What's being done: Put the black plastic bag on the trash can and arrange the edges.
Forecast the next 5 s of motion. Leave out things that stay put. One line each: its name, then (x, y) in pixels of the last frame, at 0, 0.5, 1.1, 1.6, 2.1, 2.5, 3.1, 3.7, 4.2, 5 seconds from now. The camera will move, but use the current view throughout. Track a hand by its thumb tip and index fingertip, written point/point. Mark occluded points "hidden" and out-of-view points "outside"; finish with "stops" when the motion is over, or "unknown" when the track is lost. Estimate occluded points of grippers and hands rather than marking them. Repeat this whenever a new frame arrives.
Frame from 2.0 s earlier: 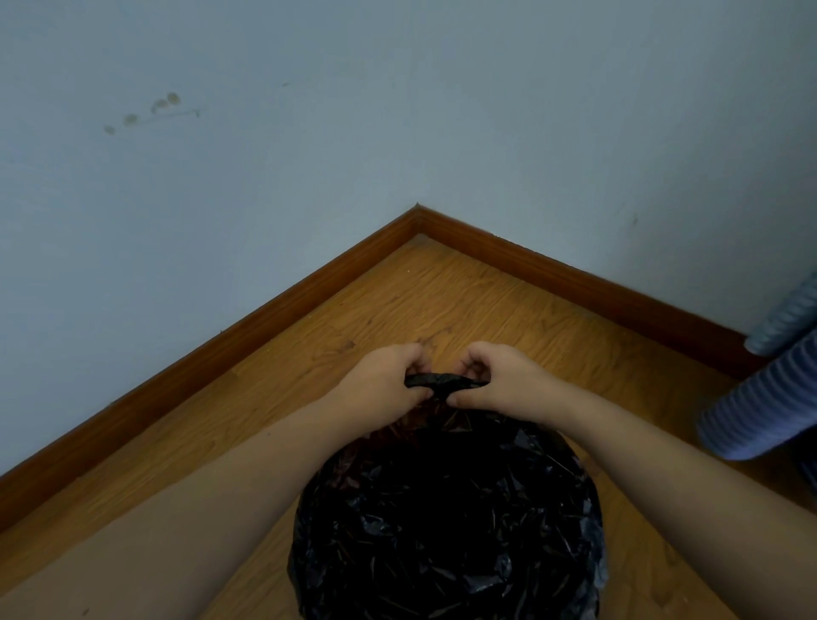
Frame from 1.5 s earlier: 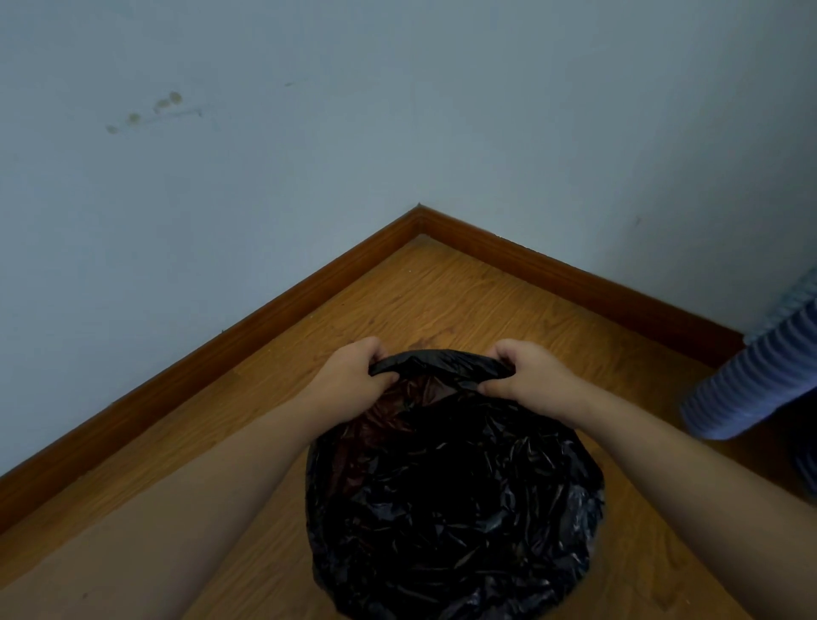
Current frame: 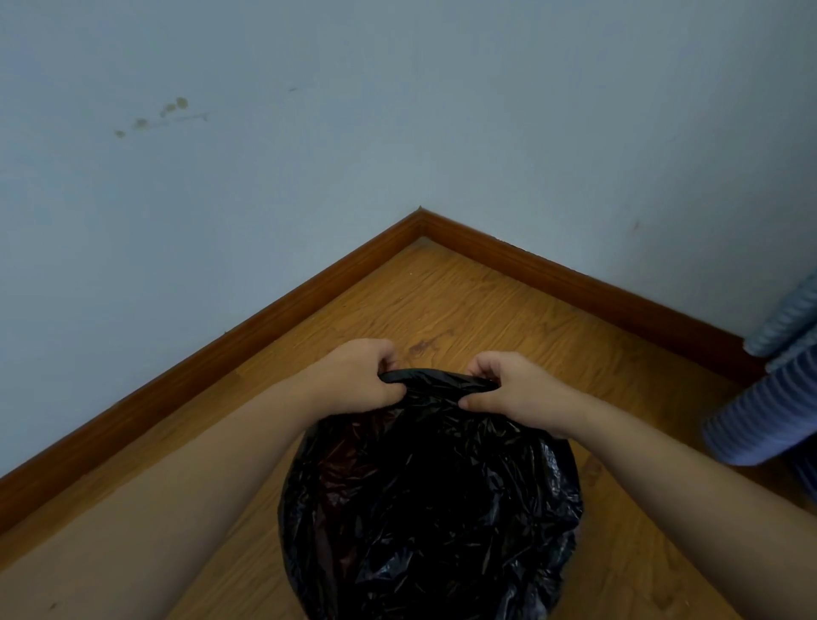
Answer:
red trash can lined with a black plastic bag: (430, 505) (425, 504) (458, 510) (450, 501) (432, 478) (445, 482) (453, 493) (450, 477) (444, 419) (452, 469)
left hand: (413, 384)/(399, 376) (431, 376)/(426, 365) (446, 386)/(427, 381) (427, 381)/(421, 372) (373, 380)/(364, 379) (387, 370)/(367, 375) (394, 363)/(403, 360) (376, 359)/(372, 374) (354, 358)/(348, 383) (387, 371)/(370, 381)
right hand: (453, 402)/(460, 389) (449, 368)/(445, 351) (455, 395)/(451, 385) (459, 393)/(473, 382) (487, 372)/(485, 366) (496, 352)/(494, 373) (512, 376)/(520, 394) (488, 388)/(493, 383) (507, 364)/(519, 339) (463, 440)/(440, 388)

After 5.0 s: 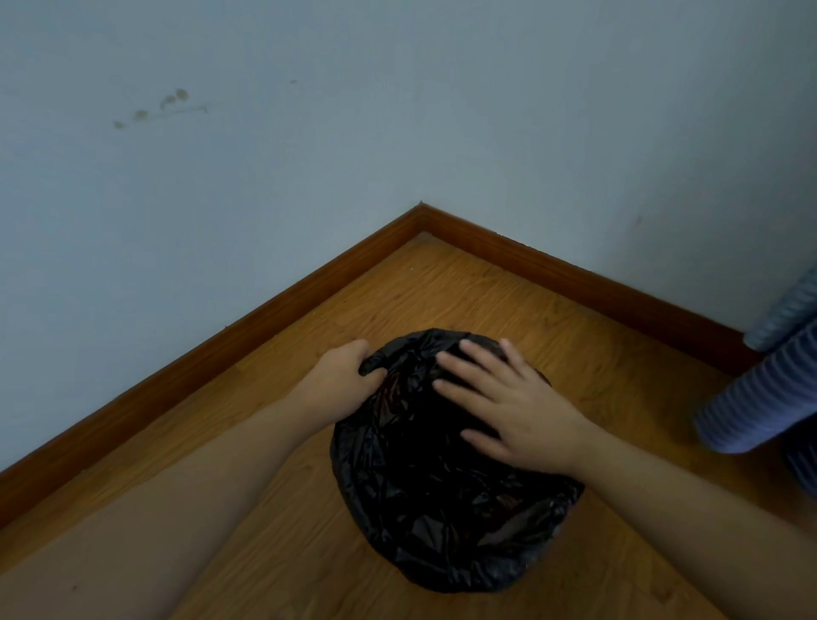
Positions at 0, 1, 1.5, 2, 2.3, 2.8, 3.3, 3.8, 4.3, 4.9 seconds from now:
red trash can lined with a black plastic bag: (453, 463) (461, 448) (445, 408) (417, 388) (427, 366) (439, 350) (427, 353) stops
left hand: (388, 365)/(372, 375) (406, 347)/(393, 356) (370, 335)/(357, 348) (332, 353)/(320, 370) (354, 345)/(337, 355) (442, 409)/(432, 372) (419, 411)/(427, 402) (415, 430)/(415, 405) (397, 413)/(407, 404) (432, 419)/(429, 402)
right hand: (464, 434)/(442, 382) (461, 487)/(455, 420) (454, 451)/(447, 403) (462, 414)/(459, 375) (457, 444)/(458, 421) (460, 410)/(459, 395) (457, 422)/(453, 402) (448, 423)/(445, 411) (476, 414)/(468, 399) (453, 421)/(453, 405)

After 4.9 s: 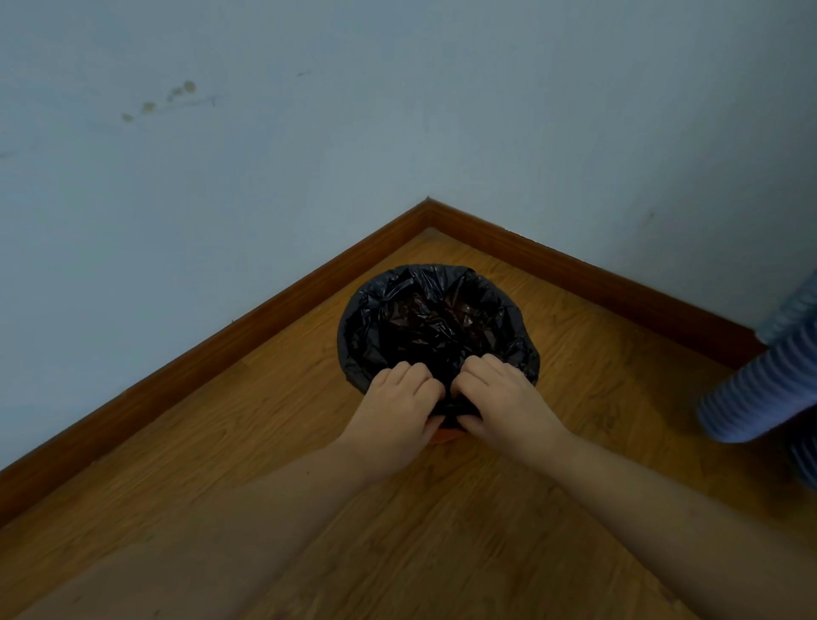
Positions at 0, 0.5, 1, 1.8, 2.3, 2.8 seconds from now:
red trash can lined with a black plastic bag: (438, 348) (439, 348) (441, 343) (445, 352) (440, 346) (436, 326)
left hand: (440, 415)/(437, 398) (407, 422)/(424, 401) (432, 424)/(433, 392) (451, 409)/(450, 375) (422, 409)/(423, 389) (421, 395)/(423, 377)
right hand: (461, 416)/(461, 401) (480, 413)/(469, 393) (477, 407)/(473, 392) (447, 413)/(435, 391) (485, 411)/(476, 390) (492, 381)/(479, 363)

